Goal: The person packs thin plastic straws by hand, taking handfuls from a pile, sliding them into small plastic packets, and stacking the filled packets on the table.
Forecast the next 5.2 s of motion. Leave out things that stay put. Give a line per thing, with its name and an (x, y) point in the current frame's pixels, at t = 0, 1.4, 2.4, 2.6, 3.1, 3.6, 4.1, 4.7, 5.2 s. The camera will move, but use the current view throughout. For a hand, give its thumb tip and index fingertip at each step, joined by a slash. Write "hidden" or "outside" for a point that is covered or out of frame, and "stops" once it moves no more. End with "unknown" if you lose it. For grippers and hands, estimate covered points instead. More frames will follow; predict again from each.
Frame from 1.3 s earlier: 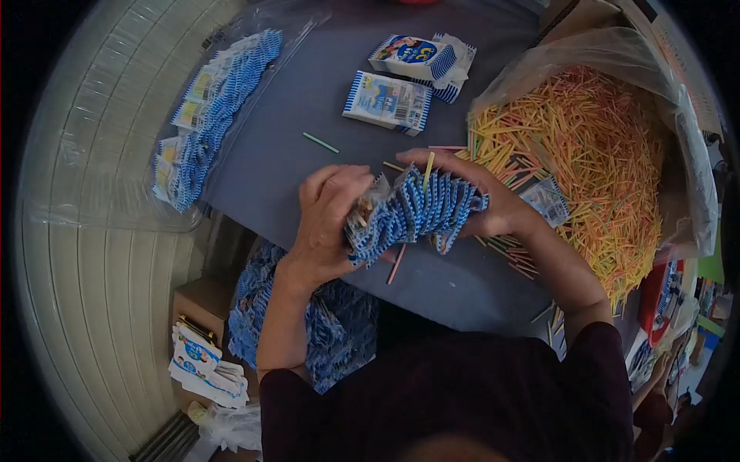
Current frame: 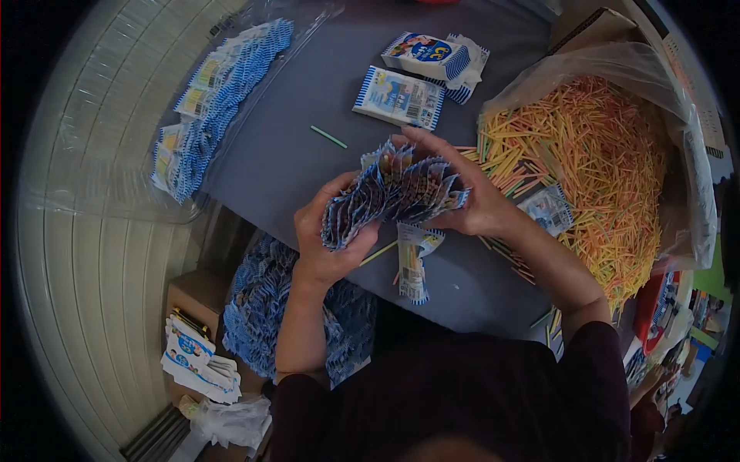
bundle of filled blue-striped packets: (391, 194) (374, 216) (261, 12) (268, 17) (266, 25) (265, 13) stops
single filled straw packet: (414, 262) (414, 262) (414, 262) (414, 262) (414, 262) (414, 262) (417, 252) (432, 231) (305, 156)
left hand: (377, 220)/(359, 173) (377, 260)/(345, 198) (243, 38)/(250, 7) (250, 42)/(257, 16) (255, 44)/(261, 19) (278, 39)/(256, 6) (252, 68)/(216, 46) (415, 240)/(425, 199) (274, 182)/(281, 133)
right hand: (420, 217)/(404, 131) (438, 222)/(360, 154) (288, 11)/(260, 5) (298, 16)/(270, 3) (270, 10)/(266, 10) (316, 54)/(297, 45) (418, 299)/(408, 260) (446, 247)/(432, 198) (320, 150)/(285, 141)

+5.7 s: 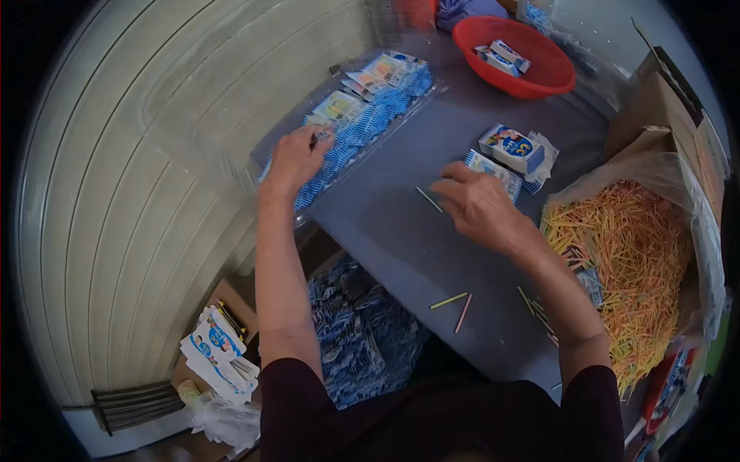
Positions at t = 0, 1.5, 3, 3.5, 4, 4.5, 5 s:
thick stack of empty packets with barcode: (495, 176) (401, 138) (384, 128) stops
thin orange straw: (483, 234) (483, 234) (483, 234) (483, 234) (483, 234) (483, 234) (500, 245)
thin yellow straw: (450, 300) (450, 300) (450, 300) (450, 300) (450, 300) (474, 297) (519, 284)
thin pink straw: (462, 313) (462, 313) (462, 313) (462, 313) (462, 313) (492, 295) (511, 295)
left hand: (332, 138)/(324, 137) (362, 164)/(356, 155) (363, 172)/(358, 164) (374, 83)/(367, 64) (508, 193)/(497, 191) (513, 341)/(498, 294) (499, 255)/(495, 214)
right hand: (448, 205)/(435, 186) (425, 151)/(398, 140) (457, 222)/(443, 214) (568, 335)/(565, 316) (634, 336)/(637, 323) (576, 402)/(595, 380) (591, 363)/(588, 352)

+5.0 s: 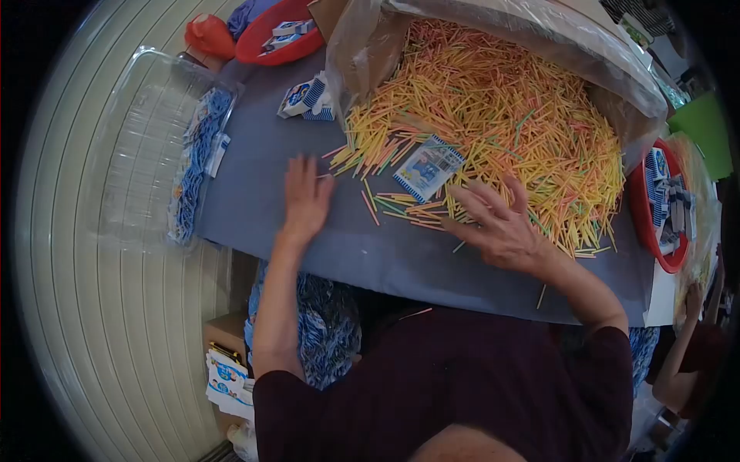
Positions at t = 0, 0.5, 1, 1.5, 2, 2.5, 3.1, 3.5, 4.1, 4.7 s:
stack of empty packets with blue logo: (301, 98) (301, 98) (301, 98) (301, 98) (295, 96) (272, 124) stops
loose stack of white empty packets: (323, 98) (323, 98) (323, 98) (323, 98) (323, 98) (325, 82) (316, 101) stops
thin stack of empty clear-backed packets: (429, 169) (419, 147) (419, 134) (310, 192) (310, 200) (310, 200) (315, 191) (351, 185) (363, 182) (364, 182)
left hand: (329, 184)/(307, 156) (430, 184)/(423, 166) (411, 159)/(408, 160) (302, 208)/(297, 196) (289, 114)/(292, 75) (325, 97)/(331, 89) (307, 189)/(305, 167) (344, 200)/(344, 181) (363, 203)/(356, 196) (369, 202)/(368, 195)
right hand: (481, 227)/(455, 217) (454, 164)/(441, 150) (474, 185)/(460, 173) (361, 188)/(347, 174) (405, 175)/(392, 168) (450, 179)/(442, 170) (479, 123)/(466, 111) (441, 205)/(425, 192) (430, 145)/(425, 132) (428, 127)/(421, 111)

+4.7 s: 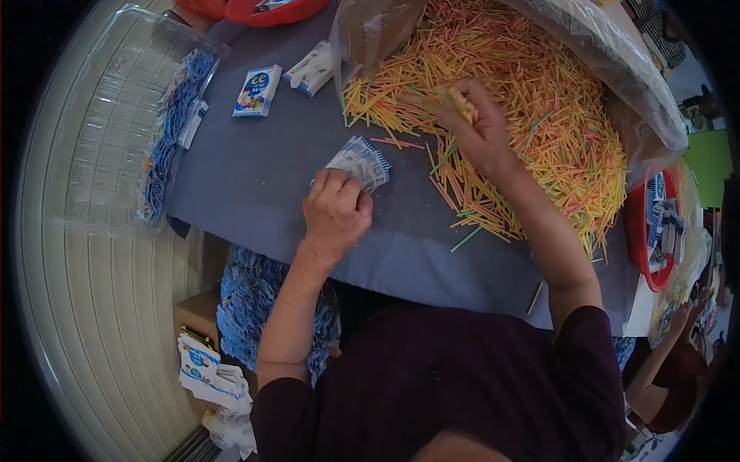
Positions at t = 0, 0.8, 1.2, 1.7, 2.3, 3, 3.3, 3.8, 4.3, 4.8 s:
thin stack of empty clear-backed packets: (358, 166) (354, 164) (345, 172) (345, 172) (345, 172) (349, 160) (359, 153) (399, 156) (380, 148) (380, 148)
small blue and white packet: hidden (356, 159) (446, 142) (483, 131) (477, 147) (293, 204) stops
small blue and white packet: hidden hidden hidden hidden hidden hidden hidden (386, 157) (411, 151) (449, 139)
handful of thin colored straws: (462, 106) (474, 115) (511, 109) (530, 111) (467, 149) hidden hidden hidden hidden hidden
handful of thin colored straws: hidden hidden hidden hidden hidden (386, 101) (419, 98) (512, 81) (489, 107) (540, 86)
left hand: (364, 190)/(364, 183) (347, 183)/(347, 177) (430, 160)/(425, 152) (465, 152)/(465, 139) (474, 174)/(477, 154) (363, 197)/(362, 175) (372, 186)/(371, 165) (380, 179)/(379, 177) (408, 169)/(404, 160) (441, 158)/(438, 143)
right hand: (443, 114)/(438, 94) (437, 104)/(424, 87) (512, 75)/(441, 80) (523, 78)/(463, 85) (473, 115)/(436, 110) (389, 128)/(396, 111) (424, 109)/(429, 112) (482, 73)/(464, 87) (472, 82)/(417, 104) (541, 62)/(495, 76)

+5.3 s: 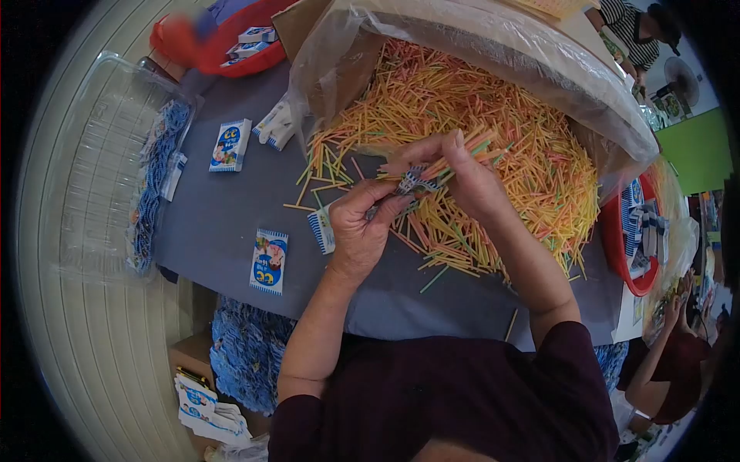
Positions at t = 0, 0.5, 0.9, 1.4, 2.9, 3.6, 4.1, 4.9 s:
thin stack of empty clear-backed packets: (325, 228) (325, 228) (325, 228) (325, 228) (352, 211) (340, 213) stops
small blue and white packet: (410, 185) (409, 175) (445, 133) (333, 238) (265, 248) stops
small blue and white packet: hidden hidden hidden hidden (353, 203) (392, 194) (420, 184) (368, 246)
handful of thin colored straws: (462, 156) (459, 145) (444, 139) (333, 238) hidden hidden hidden hidden
handful of thin colored straws: hidden hidden hidden hidden (464, 107) (486, 124) (468, 156) (368, 243)
left hand: (409, 199)/(405, 184) (403, 191)/(405, 174) (432, 144)/(439, 129) (343, 246)/(335, 222) (352, 227)/(355, 220) (380, 210)/(373, 201) (411, 200)/(408, 185) (368, 255)/(362, 224)
right hand: (449, 129)/(399, 163) (437, 124)/(392, 154) (509, 78)/(446, 59) (396, 192)/(383, 168) (447, 120)/(443, 95) (473, 98)/(425, 102) (436, 146)/(387, 161) (410, 147)/(372, 169)

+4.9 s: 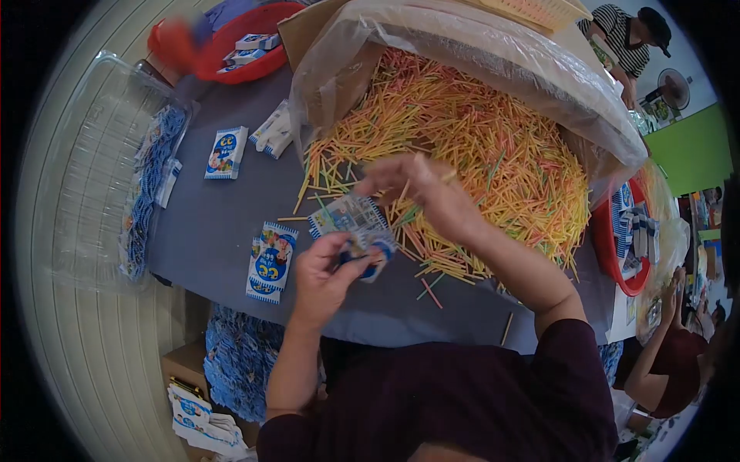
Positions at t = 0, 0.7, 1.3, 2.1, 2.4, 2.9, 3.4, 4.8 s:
thin stack of empty clear-backed packets: (345, 218) (346, 207) (359, 216) (352, 222) (329, 228) (329, 228) (329, 228) (361, 210)
small blue and white packet: (368, 253) (280, 255) stops
small blue and white packet: hidden hidden (349, 209) (354, 217) (374, 212) (404, 196) (407, 193) (289, 258)
handful of thin colored straws: hidden (404, 134) (483, 131) (428, 179) (436, 169) (441, 167) (412, 186) hidden
left hand: (368, 262)/(361, 232) (356, 241)/(354, 237) (356, 240)/(352, 228) (346, 241)/(343, 232) (369, 228)/(364, 220) (406, 207)/(405, 189) (413, 192)/(414, 175) (360, 242)/(364, 237)
right hand: (411, 155)/(372, 177) (417, 150)/(406, 146) (465, 113)/(439, 121) (426, 147)/(387, 158) (435, 129)/(373, 157) (424, 152)/(380, 168) (413, 174)/(377, 160) (421, 134)/(405, 122)

